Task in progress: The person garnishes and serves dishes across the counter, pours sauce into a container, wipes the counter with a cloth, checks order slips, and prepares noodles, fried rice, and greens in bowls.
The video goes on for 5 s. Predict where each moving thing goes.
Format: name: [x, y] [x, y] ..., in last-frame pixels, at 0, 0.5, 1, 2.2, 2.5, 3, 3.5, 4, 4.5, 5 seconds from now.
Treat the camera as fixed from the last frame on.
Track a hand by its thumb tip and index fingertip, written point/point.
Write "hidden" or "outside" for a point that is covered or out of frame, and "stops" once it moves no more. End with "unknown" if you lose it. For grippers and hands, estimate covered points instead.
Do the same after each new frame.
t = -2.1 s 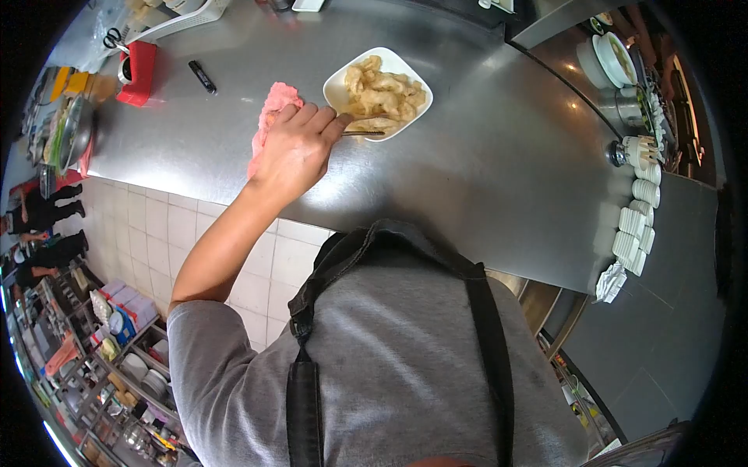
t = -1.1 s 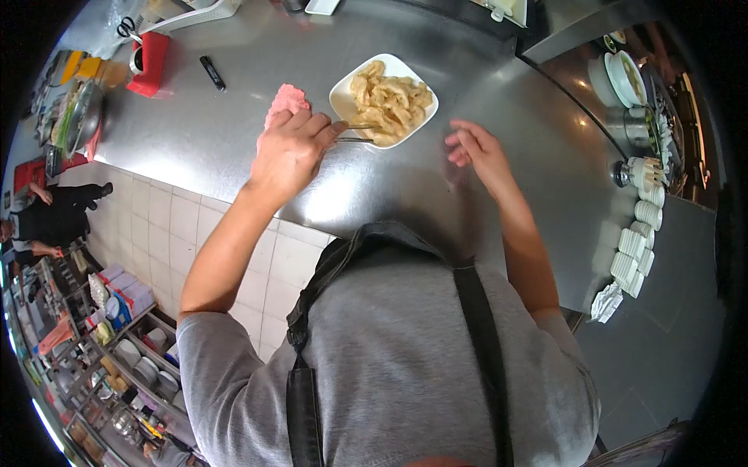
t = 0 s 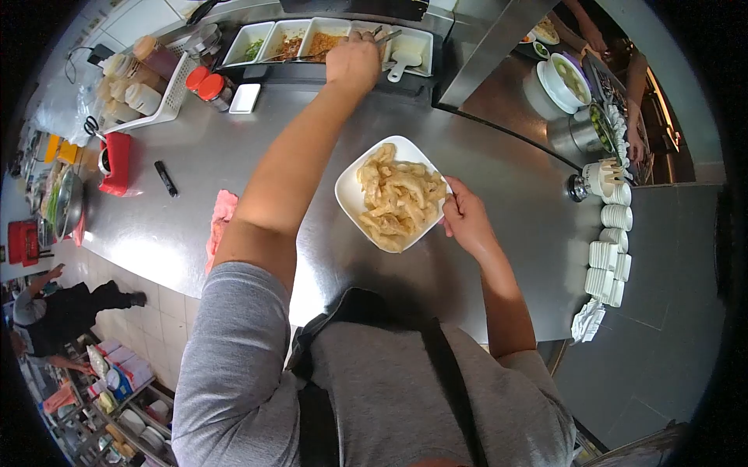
metal tongs: [381, 37] [353, 54] stops
white square bowl of fried food: [393, 194] [365, 212] [310, 272] [507, 110] [497, 101] [497, 101] [497, 101] [497, 101] hidden hidden
pink cloth: [221, 224] [221, 224] [320, 210] [265, 132] [287, 140] [143, 229] [128, 216] stops
small white rectangular sauce dish: [244, 98] [244, 98] [244, 98] [244, 98] [244, 98] [244, 98] [348, 168] [393, 179] [350, 180] [415, 192]
squeeze bottle of brown sauce: hidden hidden hidden hidden [136, 72] [136, 72] [101, 81] [52, 103] [235, 172] [298, 141]
left hand: [366, 52]/[362, 40] [231, 183]/[226, 177] [312, 220]/[309, 216] [264, 139]/[270, 121] [283, 176]/[288, 165] [122, 205]/[126, 195] [138, 69]/[118, 65] unknown
right hand: [443, 201]/[436, 182] [417, 199]/[409, 181] [351, 225]/[333, 217] [526, 131]/[521, 132] [511, 136]/[510, 133] [237, 132]/[233, 112] [334, 188]/[348, 169] [372, 193]/[406, 169] [340, 222]/[365, 144] [418, 231]/[449, 168]

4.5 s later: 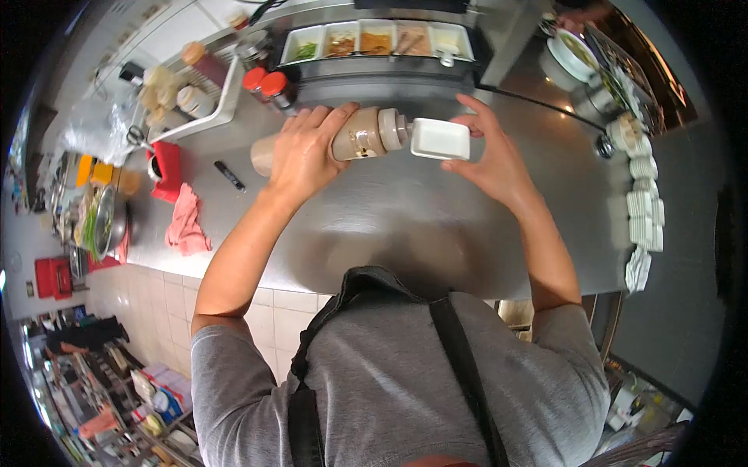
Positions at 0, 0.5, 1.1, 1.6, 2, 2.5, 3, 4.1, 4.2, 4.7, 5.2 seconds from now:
small white rectangular sauce dish: [441, 139] [491, 147] [509, 143] [509, 147] [507, 149] [507, 153] [501, 152] [522, 79] [519, 75] hidden hidden
squeeze bottle of brown sauce: [333, 139] [422, 103] [457, 133] [453, 122] [466, 113] [494, 106] [503, 112] [432, 91] [396, 87] [167, 44] [173, 62]
left hand: [339, 154]/[354, 106] [430, 109]/[469, 95] [450, 156]/[463, 114] [435, 137]/[462, 102] [435, 126]/[477, 98] [449, 109]/[496, 102] [444, 117]/[491, 104] [386, 137]/[349, 115] [348, 132]/[309, 117] [173, 53]/[147, 60] [210, 71]/[177, 68]
right hand: [448, 165]/[462, 99] [505, 171]/[519, 117] [522, 165]/[535, 119] [521, 166]/[533, 120] [523, 169]/[533, 118] [523, 173]/[529, 121] [518, 170]/[524, 120] [522, 87]/[541, 71] [519, 82]/[540, 68] [571, 171]/[575, 177] [629, 147]/[624, 169]

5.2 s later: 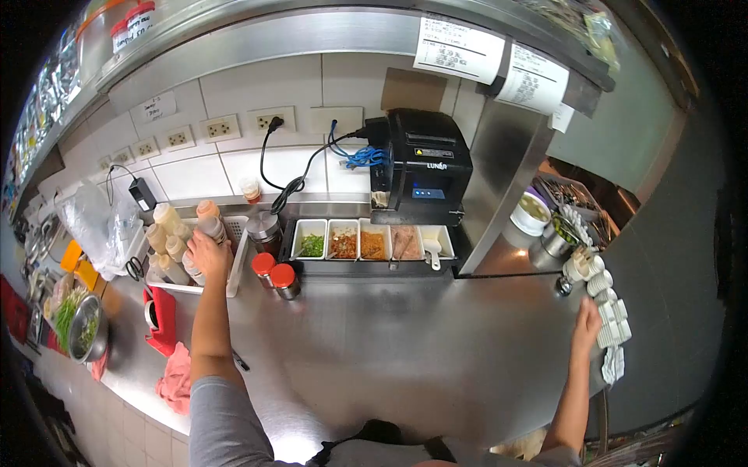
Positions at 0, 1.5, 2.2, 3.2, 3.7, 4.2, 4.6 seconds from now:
pink cloth: [176, 379] [176, 379] [176, 379] [176, 379] [176, 379] [176, 379] [196, 390]
printed order slip: [533, 79] [508, 48] [510, 49] [512, 47] [514, 47] [521, 70] hidden
right hand: [585, 299]/[582, 317] [541, 126]/[536, 73] [538, 136]/[540, 83] [546, 141]/[541, 87] [543, 140]/[531, 83] [534, 107]/[542, 69] [571, 259]/[564, 239]

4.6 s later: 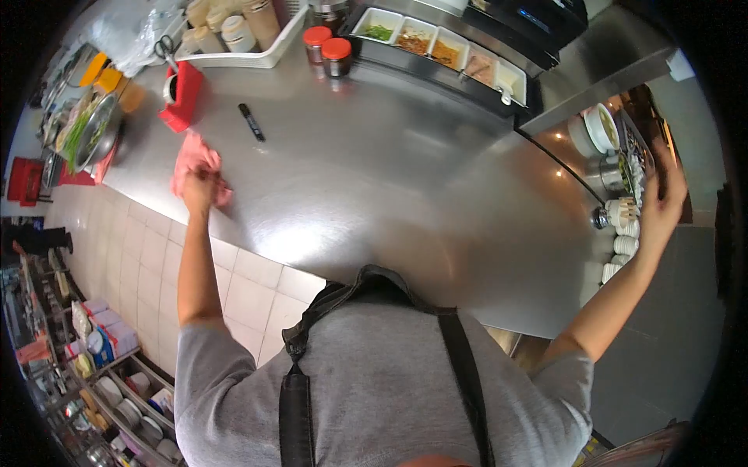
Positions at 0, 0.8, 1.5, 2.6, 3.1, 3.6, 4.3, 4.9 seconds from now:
pink cloth: [199, 167] [517, 222] [108, 295] [139, 165] [138, 147] [137, 132] stops
left hand: [215, 173]/[210, 171] [512, 225]/[519, 220] [144, 266]/[151, 261] [84, 235]/[85, 229] [67, 271]/[66, 271] [52, 186]/[53, 182] [115, 51]/[118, 50] [113, 54]/[112, 54]
right hand: [655, 168]/[659, 143] [584, 328]/[586, 319] [354, 173]/[354, 170] [148, 153]/[150, 151] [73, 126]/[76, 118] [99, 89]/[105, 78] [102, 98]/[108, 89] [107, 45]/[112, 45]

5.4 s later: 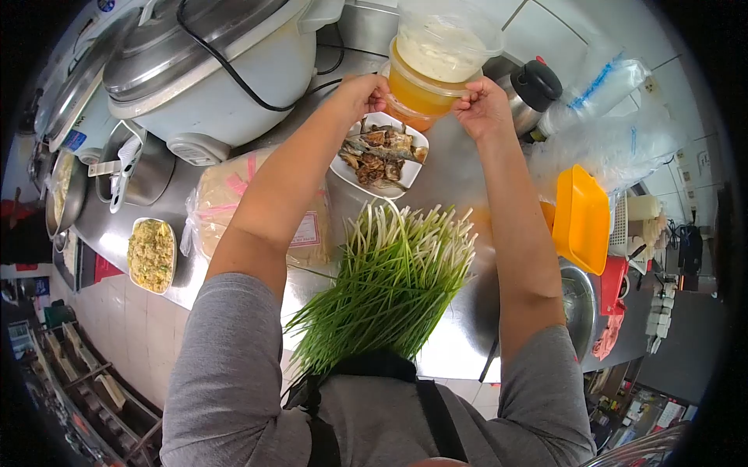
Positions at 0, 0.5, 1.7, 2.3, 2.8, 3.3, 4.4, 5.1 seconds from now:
clear tub of orange sauce: [409, 114] [379, 53] [507, 247] [509, 250] [504, 224] [518, 218] [496, 194] [480, 172]
clear round plastic lid: hidden [381, 35] [496, 218] [557, 230] [574, 133] hidden [416, 84] [416, 84]
clear tub of yellow sauce: [425, 88] [469, 131] hidden [462, 131] stops
clear tub of white paste: [446, 44] [495, 94] [488, 100] stops
white soup spoon: hidden hidden hidden hidden [556, 252] [556, 252] [520, 186] [474, 170]
left hand: [388, 88]/[383, 87] [350, 43]/[346, 48] [486, 332]/[520, 319] [556, 294]/[579, 289] [569, 57]/[560, 41] [567, 161]/[568, 154] [450, 198]/[464, 187] [438, 150]/[429, 167]
right hand: [468, 81]/[478, 85] [505, 143]/[511, 149] [542, 264]/[505, 204] [552, 277]/[517, 211] [546, 257]/[506, 206] [562, 255]/[525, 202] [542, 225]/[502, 171] [530, 207]/[478, 153]

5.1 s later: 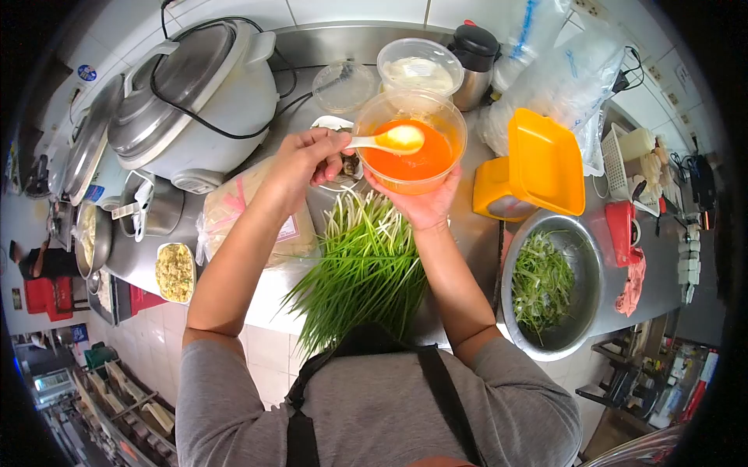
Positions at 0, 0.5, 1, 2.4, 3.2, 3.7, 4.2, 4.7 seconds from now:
clear tub of orange sauce: [409, 142] [442, 144] [464, 168] hidden [471, 206] [460, 308] [472, 305] [486, 361]
clear round plastic lid: [345, 88] [345, 88] [345, 88] [327, 74] [335, 110] stops
white soup spoon: [383, 141] [387, 57] [330, 45] [359, 44] [337, 104] stops
left hand: [345, 135]/[347, 151] [339, 70]/[353, 82] [316, 64]/[322, 65] [333, 54]/[335, 59] [399, 158]/[400, 156] [424, 291]/[429, 284] [445, 300]/[440, 293] [624, 297]/[640, 192]
right hand: [461, 160]/[409, 126] [489, 166]/[440, 131] [513, 188]/[472, 155] unknown

